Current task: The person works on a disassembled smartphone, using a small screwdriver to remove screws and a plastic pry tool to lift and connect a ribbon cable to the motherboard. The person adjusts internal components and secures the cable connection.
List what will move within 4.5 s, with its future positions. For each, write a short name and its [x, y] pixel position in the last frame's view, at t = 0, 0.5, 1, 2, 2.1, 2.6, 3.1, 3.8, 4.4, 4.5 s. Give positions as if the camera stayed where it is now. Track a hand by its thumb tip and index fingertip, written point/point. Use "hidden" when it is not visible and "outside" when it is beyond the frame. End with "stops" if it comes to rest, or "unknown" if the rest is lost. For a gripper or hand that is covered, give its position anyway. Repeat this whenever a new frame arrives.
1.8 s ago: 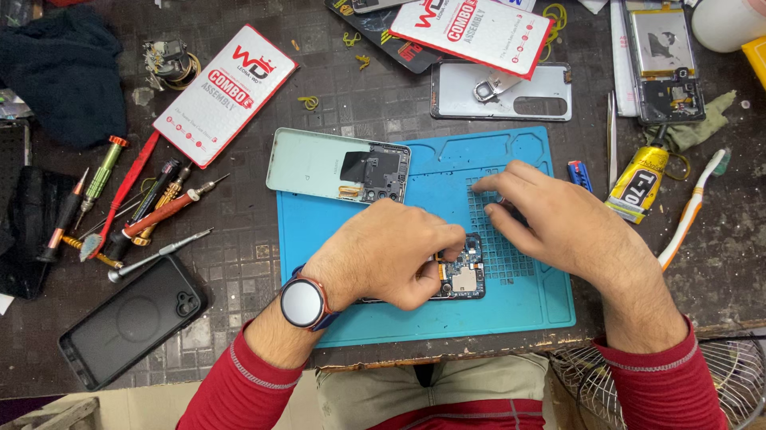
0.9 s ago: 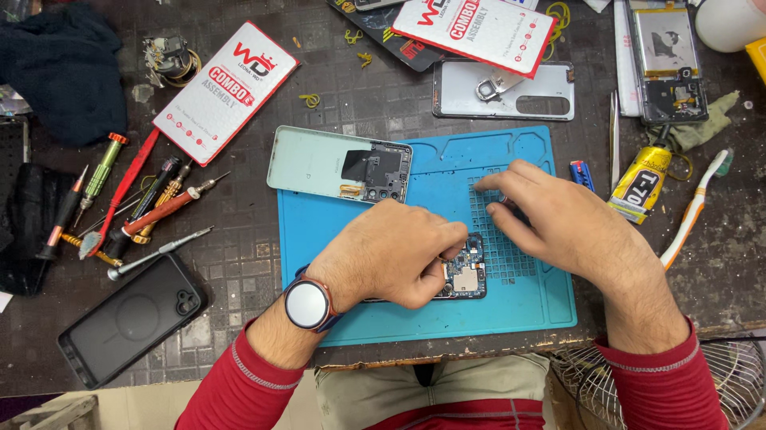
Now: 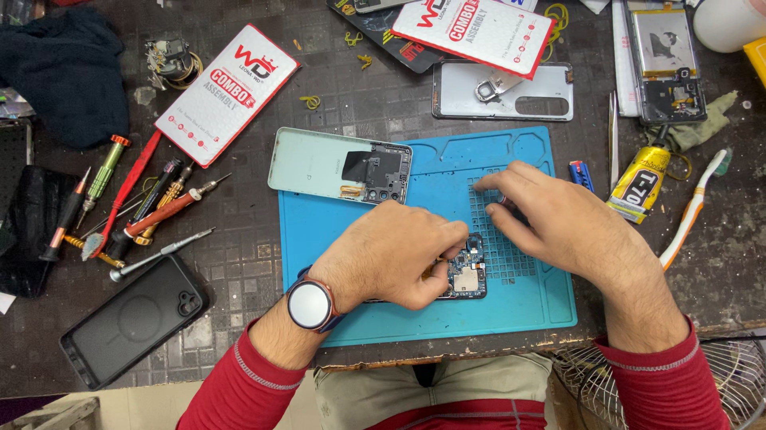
left hand: [440, 268]/[441, 254] [447, 262]/[442, 251] [447, 260]/[442, 250] [441, 268]/[442, 251] [440, 271]/[447, 247] [439, 273]/[431, 268] [439, 276]/[431, 268] [445, 268]/[442, 261] [443, 274]/[451, 258] [443, 274]/[451, 260]

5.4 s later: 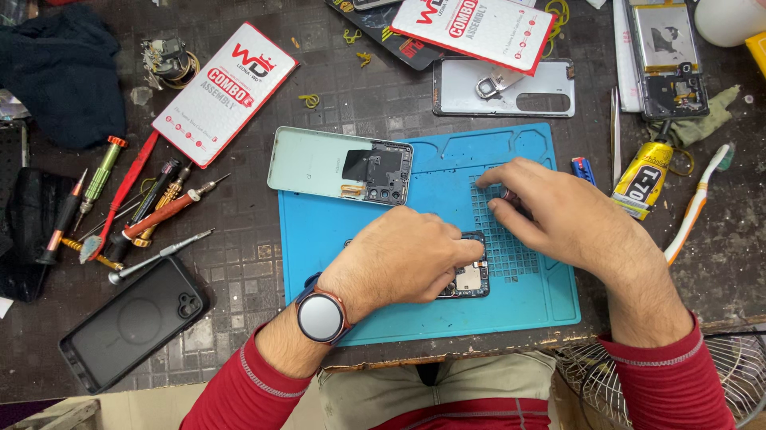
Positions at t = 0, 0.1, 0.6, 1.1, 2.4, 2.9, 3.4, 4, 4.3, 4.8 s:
left hand: [450, 273]/[457, 257] [451, 272]/[456, 257] [451, 272]/[456, 258] [441, 256]/[440, 250] [423, 266]/[419, 260] [415, 254]/[415, 251] [413, 258]/[412, 250] [436, 305]/[432, 261] [430, 288]/[434, 263] [430, 287]/[446, 260]

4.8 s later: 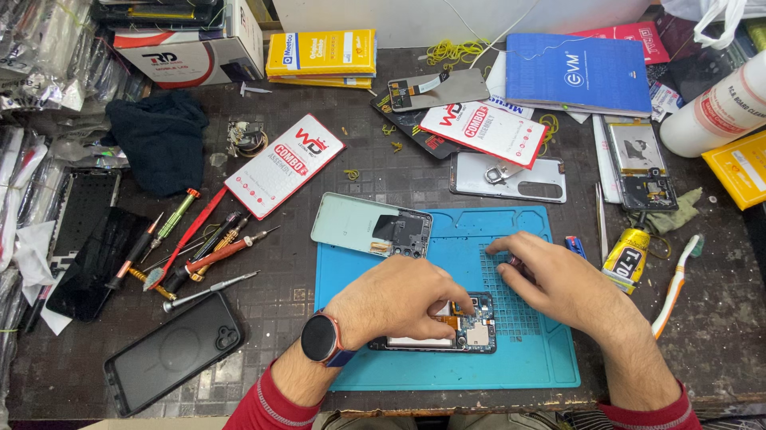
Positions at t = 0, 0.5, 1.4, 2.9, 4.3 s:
orange ribbon cable: [446, 320] [443, 310] [437, 303] [433, 310] [435, 312]
left hand: [448, 338]/[463, 315] [454, 325]/[454, 321] [448, 314]/[456, 308] [446, 322]/[445, 320] [448, 323]/[448, 315]

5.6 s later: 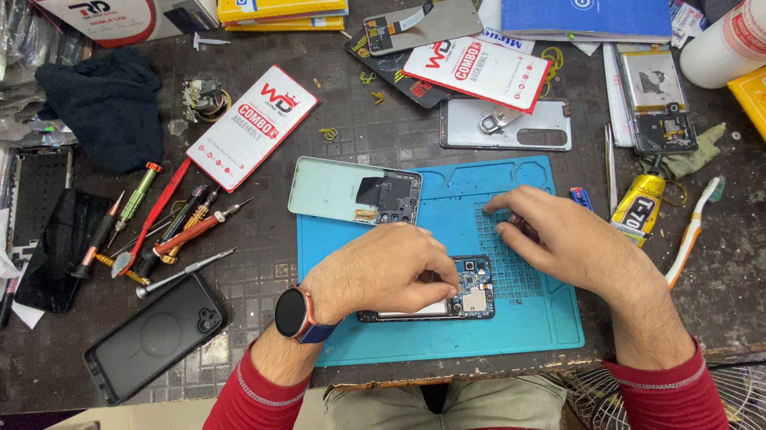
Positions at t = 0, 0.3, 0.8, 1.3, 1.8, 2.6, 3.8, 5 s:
orange ribbon cable: [431, 278] [446, 287] [445, 291] [443, 286] [442, 290] [441, 289] [447, 285] [447, 287]
left hand: [449, 294]/[447, 291] [444, 283]/[456, 279] [442, 283]/[461, 254] [441, 284]/[457, 254] [438, 283]/[451, 244] [440, 281]/[446, 248] stops
right hand: [502, 234]/[495, 208] [498, 249]/[489, 228] [464, 304]/[462, 283] [462, 297]/[466, 284] [459, 300]/[462, 283] [461, 299]/[463, 287] [464, 299]/[458, 279] [468, 295]/[465, 279]

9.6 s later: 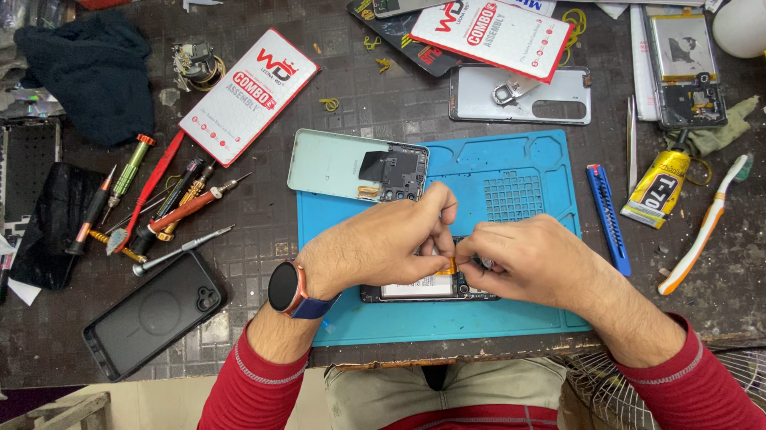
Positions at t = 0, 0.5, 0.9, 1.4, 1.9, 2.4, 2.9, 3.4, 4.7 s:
left hand: [442, 259]/[441, 221] [444, 259]/[443, 221] [444, 261]/[443, 221] [443, 261]/[444, 221] [443, 262]/[444, 222] [445, 262]/[446, 222] [447, 264]/[446, 223] [443, 264]/[447, 223] [445, 268]/[462, 256]
right hand: [466, 273]/[468, 260] [471, 273]/[476, 262] [469, 263]/[471, 252] [467, 268]/[476, 258] [464, 273]/[481, 264] [465, 274]/[481, 265] [474, 270]/[484, 268] [476, 275]/[482, 271] [585, 157]/[587, 179]

